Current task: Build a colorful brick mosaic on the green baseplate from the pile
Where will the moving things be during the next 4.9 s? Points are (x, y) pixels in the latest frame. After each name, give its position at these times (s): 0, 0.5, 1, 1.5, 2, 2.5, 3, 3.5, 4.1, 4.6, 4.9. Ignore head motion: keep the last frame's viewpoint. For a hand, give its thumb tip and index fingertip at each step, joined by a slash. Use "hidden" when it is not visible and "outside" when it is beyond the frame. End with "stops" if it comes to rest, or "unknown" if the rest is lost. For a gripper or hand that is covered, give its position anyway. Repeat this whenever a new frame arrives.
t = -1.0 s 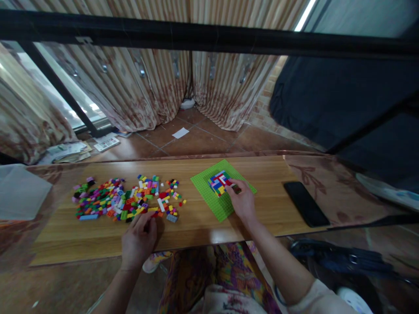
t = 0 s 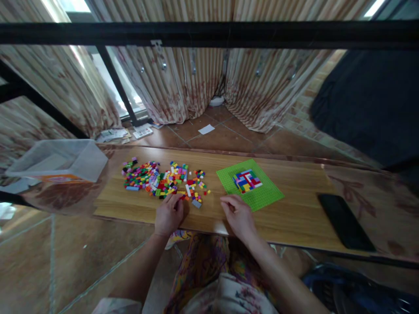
green baseplate with mosaic: (249, 184) (249, 184) (249, 184) (249, 184) (249, 184) (249, 184) (249, 184) (245, 182) (237, 193) (238, 197) (239, 198)
tiny brick: hidden (207, 192) (227, 200) (247, 197) (245, 191) (244, 190) (244, 188) hidden hidden hidden hidden
left hand: (181, 201)/(184, 197) (181, 200)/(185, 198) (182, 200)/(184, 197) (182, 200)/(184, 196) (182, 200)/(183, 196) (182, 200)/(184, 196) (182, 200)/(184, 196) (181, 200)/(183, 196) (181, 200)/(183, 196) (187, 203)/(186, 197) (199, 208)/(195, 199)
right hand: (225, 202)/(219, 201) (208, 193)/(204, 192) (228, 199)/(227, 200) (249, 198)/(247, 196) (247, 192)/(244, 190) (246, 190)/(243, 191) (246, 191)/(240, 191) (260, 183)/(256, 178) (256, 205)/(252, 201) (256, 209)/(252, 206) (256, 211)/(252, 206)

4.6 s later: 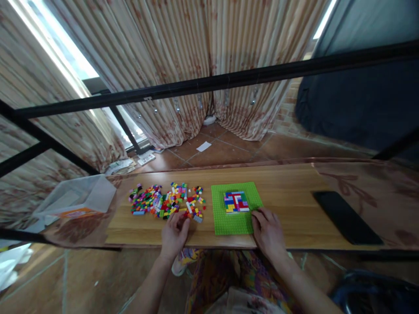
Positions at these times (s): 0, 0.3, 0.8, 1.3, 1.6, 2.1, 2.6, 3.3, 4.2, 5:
gray brick: (198, 219) (198, 219) (199, 212) (223, 192) (223, 191) (226, 193) stops
left hand: (188, 220)/(187, 214) (200, 223)/(196, 215) (202, 216)/(201, 207) (222, 196)/(227, 189) (225, 196)/(227, 188) (229, 194)/(229, 192) (225, 196)/(228, 192) (229, 190)/(231, 194) stops
right hand: (254, 217)/(251, 214) (255, 218)/(251, 214) (263, 207)/(258, 204) (269, 189)/(267, 186) stops

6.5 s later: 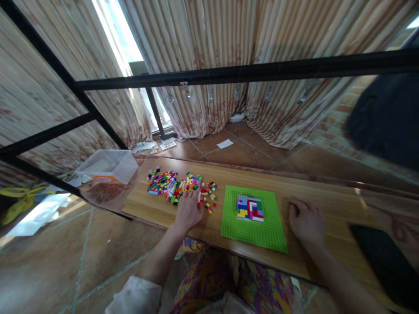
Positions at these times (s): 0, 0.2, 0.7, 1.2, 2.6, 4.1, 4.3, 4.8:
long white brick with small bricks attached: (199, 197) (199, 197) (201, 194) (201, 193) (227, 232) (207, 212) stops
small green brick: hidden hidden hidden hidden (235, 236) (246, 202) hidden hidden
left hand: (200, 203)/(201, 190) (198, 202)/(202, 191) (201, 199)/(203, 190) (200, 198)/(202, 193) (244, 241)/(241, 239) (213, 215)/(211, 217) stops
right hand: (293, 206)/(292, 202) (293, 206)/(292, 202) (293, 206)/(290, 202) (293, 206)/(290, 202) (242, 232)/(239, 231) (247, 203)/(245, 203) (242, 199)/(240, 200) (242, 199)/(242, 200)

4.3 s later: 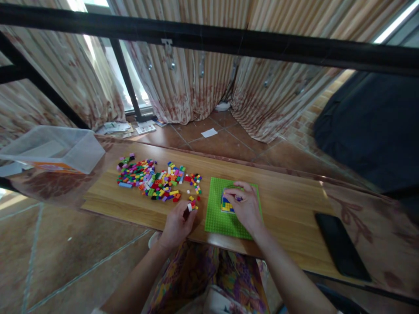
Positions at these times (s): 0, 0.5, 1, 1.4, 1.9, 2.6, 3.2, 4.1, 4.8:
long white brick with small bricks attached: (190, 208) (192, 207) (192, 209) (193, 208) (193, 209) (193, 209) (199, 210) (201, 209) (197, 208)
small yellow brick: hidden hidden hidden hidden hidden hidden (210, 212) (238, 211) (225, 193)
left hand: (196, 210)/(195, 211) (197, 211)/(196, 212) (196, 211)/(196, 212) (196, 211)/(197, 211) (197, 212)/(197, 212) (196, 211)/(196, 213) (210, 218)/(208, 218) (212, 216)/(209, 219) (203, 211)/(201, 215)
right hand: (227, 193)/(225, 194) (227, 192)/(226, 194) (226, 195)/(223, 195) (229, 199)/(222, 194) (230, 201)/(222, 194) (229, 201)/(223, 194) (226, 212)/(220, 208) (240, 212)/(237, 210) (228, 192)/(227, 191)

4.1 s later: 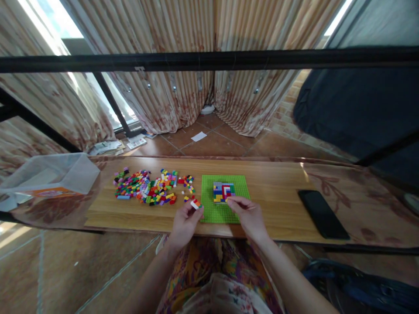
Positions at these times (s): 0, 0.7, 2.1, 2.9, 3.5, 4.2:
small yellow brick: (227, 201) (216, 188) stops
left hand: (205, 209)/(203, 212) (197, 207)/(197, 212) (196, 208)/(196, 212) (194, 208)/(197, 200) (194, 209)/(198, 202) (190, 208)/(190, 197)
right hand: (227, 201)/(226, 200) (218, 187)/(217, 186) (220, 191)/(214, 189) (195, 203)/(193, 202) (193, 202)/(192, 206) (195, 197)/(191, 198)

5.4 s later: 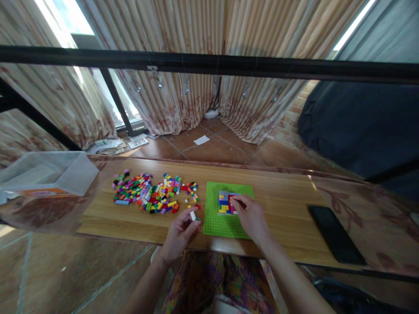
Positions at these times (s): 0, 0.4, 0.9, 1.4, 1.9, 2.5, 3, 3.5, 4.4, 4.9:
long white brick with small bricks attached: (193, 216) (193, 216) (195, 217) (195, 217) (196, 217) (196, 218) (197, 218) (196, 218) (196, 218) (198, 240)
left hand: (199, 222)/(198, 210) (199, 222)/(199, 210) (200, 223)/(200, 211) (200, 223)/(200, 211) (200, 224)/(200, 211) (200, 224)/(201, 212) (200, 224)/(201, 212) (201, 224)/(201, 212) (203, 226)/(201, 211) (204, 250)/(204, 231)
right hand: (231, 200)/(228, 202) (226, 197)/(224, 201) (224, 198)/(223, 200) (225, 197)/(224, 200) (229, 196)/(228, 198) (230, 201)/(225, 199) (231, 203)/(225, 201) (228, 203)/(222, 200) (218, 242)/(213, 235) (201, 247)/(201, 253)

